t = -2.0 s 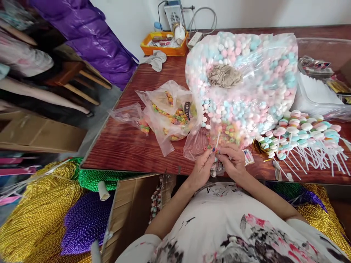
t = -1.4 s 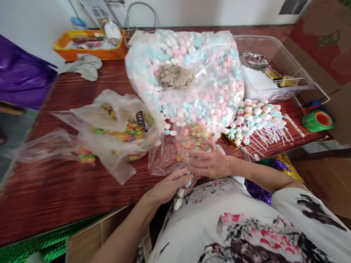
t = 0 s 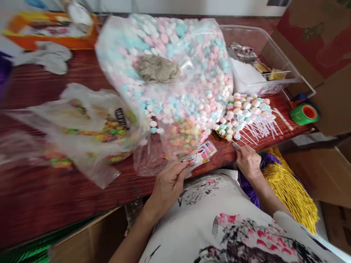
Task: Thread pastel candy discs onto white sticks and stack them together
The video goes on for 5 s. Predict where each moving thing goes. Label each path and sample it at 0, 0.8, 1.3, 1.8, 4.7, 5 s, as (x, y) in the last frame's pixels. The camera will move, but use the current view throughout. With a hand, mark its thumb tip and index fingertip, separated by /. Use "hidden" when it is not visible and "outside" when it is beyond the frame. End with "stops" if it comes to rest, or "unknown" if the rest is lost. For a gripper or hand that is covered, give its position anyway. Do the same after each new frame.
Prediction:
wrapped pastel candy skewer: (186, 165) (180, 167) (177, 160) (174, 158) hidden hidden
gold twist tie: (234, 145) (180, 161) (177, 154) (175, 154) hidden hidden
left hand: (188, 170)/(193, 166) (182, 163)/(187, 169) (177, 162)/(184, 163) (173, 156)/(175, 166) (129, 230)/(133, 222) (196, 164)/(198, 160)
right hand: (239, 149)/(239, 151) (188, 166)/(181, 163) (180, 156)/(173, 151) (177, 162)/(182, 158) (180, 181)/(176, 186) (234, 137)/(229, 136)

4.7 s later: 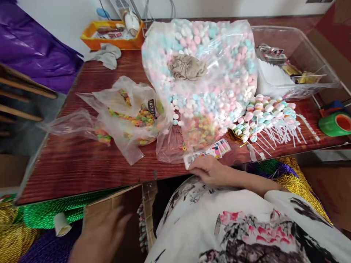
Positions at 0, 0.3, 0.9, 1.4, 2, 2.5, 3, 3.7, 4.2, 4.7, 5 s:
pastel candy skewer on white stick: hidden hidden hidden (255, 135) (226, 146) (228, 144) (226, 148) (219, 154) (210, 157) (208, 156) (208, 155)
left hand: (145, 205)/(149, 199) (208, 159)/(210, 155) (205, 159)/(207, 157) (200, 160)/(203, 160) (199, 157)/(198, 160) (200, 157)/(195, 161) (200, 158)/(195, 162) (204, 161)/(199, 162) (219, 167)/(213, 160) (219, 164)/(214, 145) (217, 171)/(215, 160)
right hand: (192, 170)/(188, 174) (250, 136)/(244, 134) (262, 127)/(255, 122) (286, 141)/(284, 140) (254, 136)/(251, 137) (257, 136)/(256, 138) (254, 141)/(253, 142) (243, 147)/(241, 147) (228, 153)/(225, 154) (212, 148)/(213, 154) (215, 143)/(215, 148)

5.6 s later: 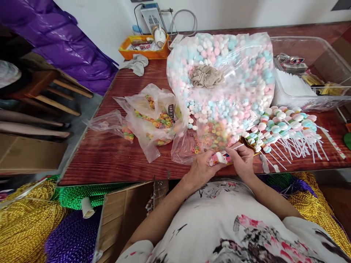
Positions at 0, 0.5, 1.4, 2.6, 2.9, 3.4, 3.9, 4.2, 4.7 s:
pastel candy skewer on white stick: (218, 158) (212, 163) (212, 163) (211, 168) (208, 164) (212, 153) (210, 159) (210, 164) (214, 170)
clear printed candy sleeve: (216, 160) (207, 166) (206, 165) (209, 169) (207, 165) (209, 156) (208, 164) (208, 169) (212, 175)
left hand: (224, 164)/(218, 160) (215, 177)/(213, 170) (213, 168)/(207, 170) (218, 168)/(213, 167) (217, 166)/(211, 167) (223, 165)/(219, 156) unknown
right hand: (225, 150)/(228, 157) (222, 157)/(222, 159) (217, 175)/(216, 155) (218, 168)/(216, 167) (210, 169)/(209, 164) (218, 145)/(218, 147) (212, 150)/(217, 152) (215, 154)/(218, 155) (219, 163)/(222, 165)

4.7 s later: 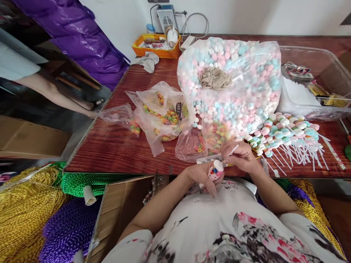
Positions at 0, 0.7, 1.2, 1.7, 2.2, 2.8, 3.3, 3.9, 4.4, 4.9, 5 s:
pastel candy skewer on white stick: (217, 167) (215, 159) (215, 147) (231, 143) (220, 140) (216, 150) (213, 149) (210, 152) (210, 149) (226, 148) (227, 146)
clear printed candy sleeve: (215, 172) (215, 160) (213, 146) (229, 142) (219, 139) (216, 150) (213, 149) (210, 152) (209, 149) (226, 149) (226, 147)
left hand: (215, 202)/(212, 184) (229, 170)/(221, 164) (219, 159)/(216, 163) (228, 153)/(227, 161) (221, 149)/(222, 149) (216, 154)/(214, 155) (208, 157)/(210, 156) (210, 158)/(214, 160) (215, 152)/(216, 156) (227, 154)/(225, 151) (227, 158)/(227, 152)
right hand: (223, 161)/(225, 164) (221, 160)/(216, 163) (228, 158)/(222, 151) (238, 158)/(236, 150) (230, 159)/(223, 152) (225, 164)/(214, 158) (222, 161)/(213, 157) (221, 159)/(215, 155) (220, 155)/(216, 156) (242, 146)/(248, 147) (247, 143)/(251, 140)

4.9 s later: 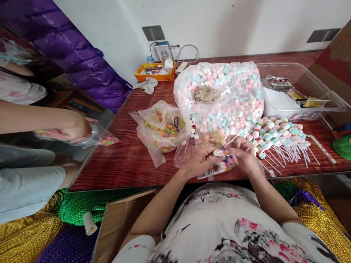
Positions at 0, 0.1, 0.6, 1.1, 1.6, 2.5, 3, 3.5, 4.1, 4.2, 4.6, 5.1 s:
pastel candy skewer on white stick: (220, 152) (220, 150) (205, 157) (200, 162) (201, 178) (209, 161) (218, 159) (207, 172) (206, 172) (207, 172) (209, 172) (206, 171)
clear printed candy sleeve: (219, 153) (219, 151) (204, 159) (199, 164) (201, 180) (208, 163) (219, 161) (206, 173) (205, 172) (205, 173) (208, 172) (205, 171)
left hand: (221, 157)/(220, 155) (221, 161)/(221, 156) (206, 156)/(209, 160) (204, 152)/(211, 160) (208, 166)/(210, 170) (218, 154)/(215, 163) (218, 159)/(217, 163) (221, 164)/(216, 170) (218, 165)/(213, 173) (220, 166)/(215, 175) (222, 165)/(217, 173) (216, 164)/(217, 168)
right hand: (232, 148)/(239, 150) (236, 146)/(240, 143) (205, 161)/(210, 160) (207, 154)/(207, 155) (210, 159)/(211, 149) (224, 154)/(221, 145) (224, 156)/(222, 157) (223, 163)/(217, 164) (221, 166)/(215, 164) (221, 166)/(218, 166) (228, 164)/(223, 163) (223, 166)/(214, 161)

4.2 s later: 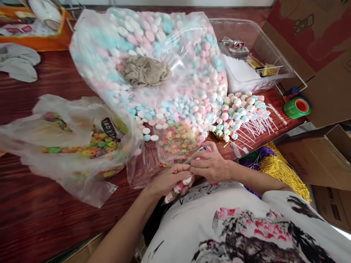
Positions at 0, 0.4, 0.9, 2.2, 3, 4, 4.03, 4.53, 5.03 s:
pastel candy skewer on white stick: (180, 186) (182, 184) (179, 184) (183, 175) (180, 173) (198, 160) (199, 161) (183, 171) (177, 167)
clear printed candy sleeve: (178, 188) (181, 186) (178, 185) (183, 179) (180, 176) (197, 164) (198, 165) (182, 175) (177, 170)
gold twist tie: hidden hidden hidden hidden (218, 137) (206, 150) (206, 152) (188, 159) (177, 158)
left hand: (194, 173)/(192, 183) (196, 169)/(193, 180) (189, 171)/(192, 173) (188, 164)/(191, 166) (185, 160)/(186, 162) (202, 158)/(206, 158) (201, 158)/(206, 158) (188, 161)/(192, 160) unknown
right hand: (196, 170)/(192, 171) (203, 164)/(197, 165) (197, 168)/(186, 167) (208, 134)/(210, 137) (217, 133)/(217, 133) (209, 145)/(208, 144) (208, 146)/(207, 145) (191, 161)/(188, 165) (191, 159)/(178, 162)

